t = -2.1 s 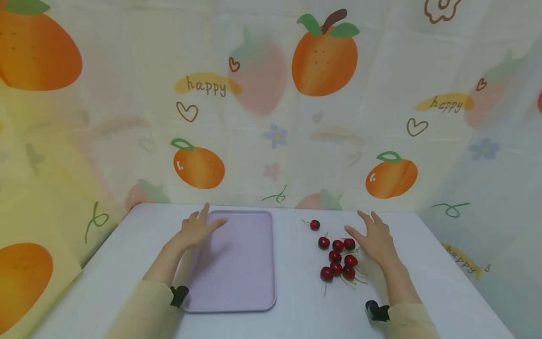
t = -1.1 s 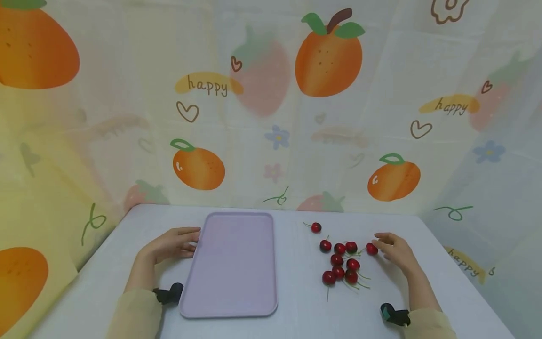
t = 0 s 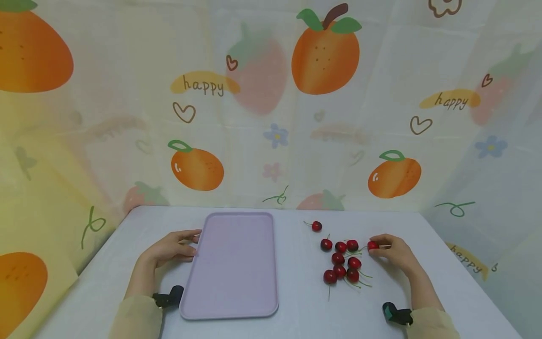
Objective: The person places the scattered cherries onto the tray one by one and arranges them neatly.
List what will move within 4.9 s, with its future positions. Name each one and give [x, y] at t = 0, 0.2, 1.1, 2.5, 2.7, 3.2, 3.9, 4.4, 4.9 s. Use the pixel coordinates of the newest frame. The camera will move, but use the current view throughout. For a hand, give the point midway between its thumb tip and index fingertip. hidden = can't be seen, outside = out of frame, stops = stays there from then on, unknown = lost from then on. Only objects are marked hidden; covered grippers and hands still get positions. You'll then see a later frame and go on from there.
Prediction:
red cherry: [373, 246] [373, 245] [352, 218] [242, 221] [234, 223] [217, 228] stops
right hand: [364, 245] [365, 244] [346, 214] [239, 217] [230, 219] [213, 224] [210, 226] [214, 225] [217, 222]

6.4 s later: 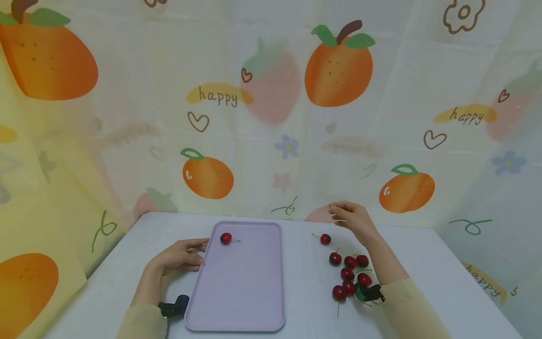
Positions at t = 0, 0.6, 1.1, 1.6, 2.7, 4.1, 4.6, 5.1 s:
red cherry: [350, 262] [350, 262] [350, 262] [350, 262] [349, 261] [340, 244] [321, 237] [288, 242]
right hand: [325, 206] [359, 238] [367, 260] [364, 266] [361, 267] [352, 247] [335, 240] [301, 242]

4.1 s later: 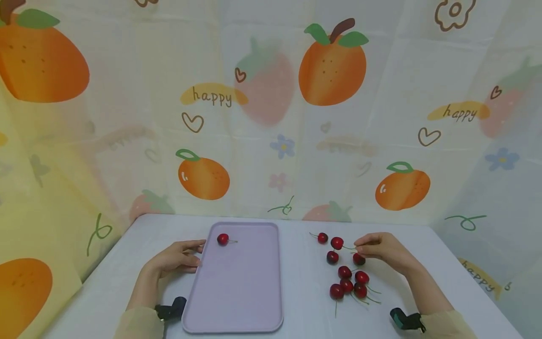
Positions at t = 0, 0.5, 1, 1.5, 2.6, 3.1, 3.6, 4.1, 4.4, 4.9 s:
red cherry: [337, 243] [318, 236] [285, 241] [254, 245] [220, 247] [216, 250] stops
right hand: [349, 245] [332, 238] [298, 241] [267, 242] [234, 243] [230, 247] [229, 250] [230, 249] stops

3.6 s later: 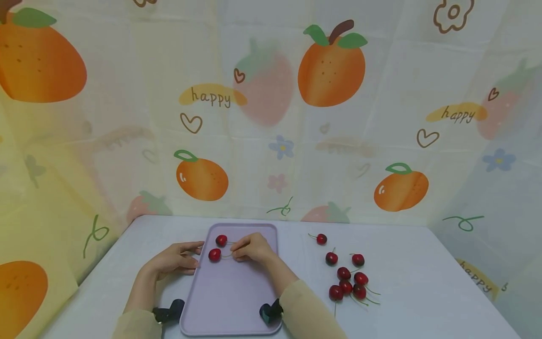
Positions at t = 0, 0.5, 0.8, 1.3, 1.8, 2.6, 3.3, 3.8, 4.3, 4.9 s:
right hand: [228, 251] [228, 251] [229, 251] [230, 247] [239, 230] [289, 216] [347, 230] [367, 255] [372, 279] [369, 289]

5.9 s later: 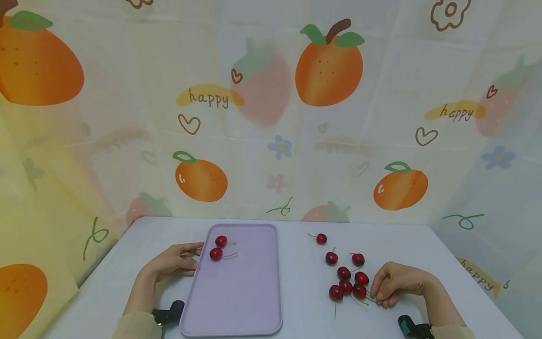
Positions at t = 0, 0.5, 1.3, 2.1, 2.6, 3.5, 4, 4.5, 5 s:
red cherry: [362, 279] [361, 277] [359, 271] [346, 259] [328, 253] [270, 254] [246, 255] [228, 254] [216, 256]
right hand: [368, 294] [367, 297] [370, 283] [360, 263] [341, 259] [284, 256] [260, 255] [241, 254] [229, 256]

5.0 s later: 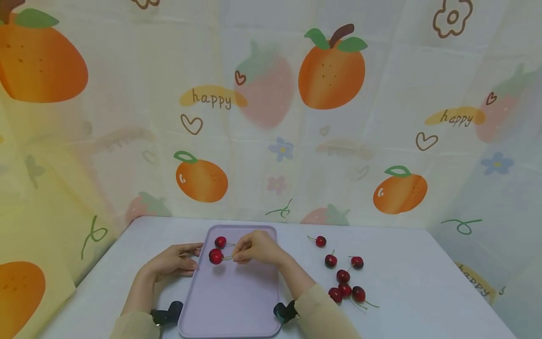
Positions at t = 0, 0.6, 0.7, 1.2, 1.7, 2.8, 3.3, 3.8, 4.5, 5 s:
red cherry: [216, 257] [212, 267] stops
right hand: [229, 257] [224, 264] [224, 264] [225, 262] [225, 263] [229, 257] [247, 241] [295, 224] [342, 233] [350, 248]

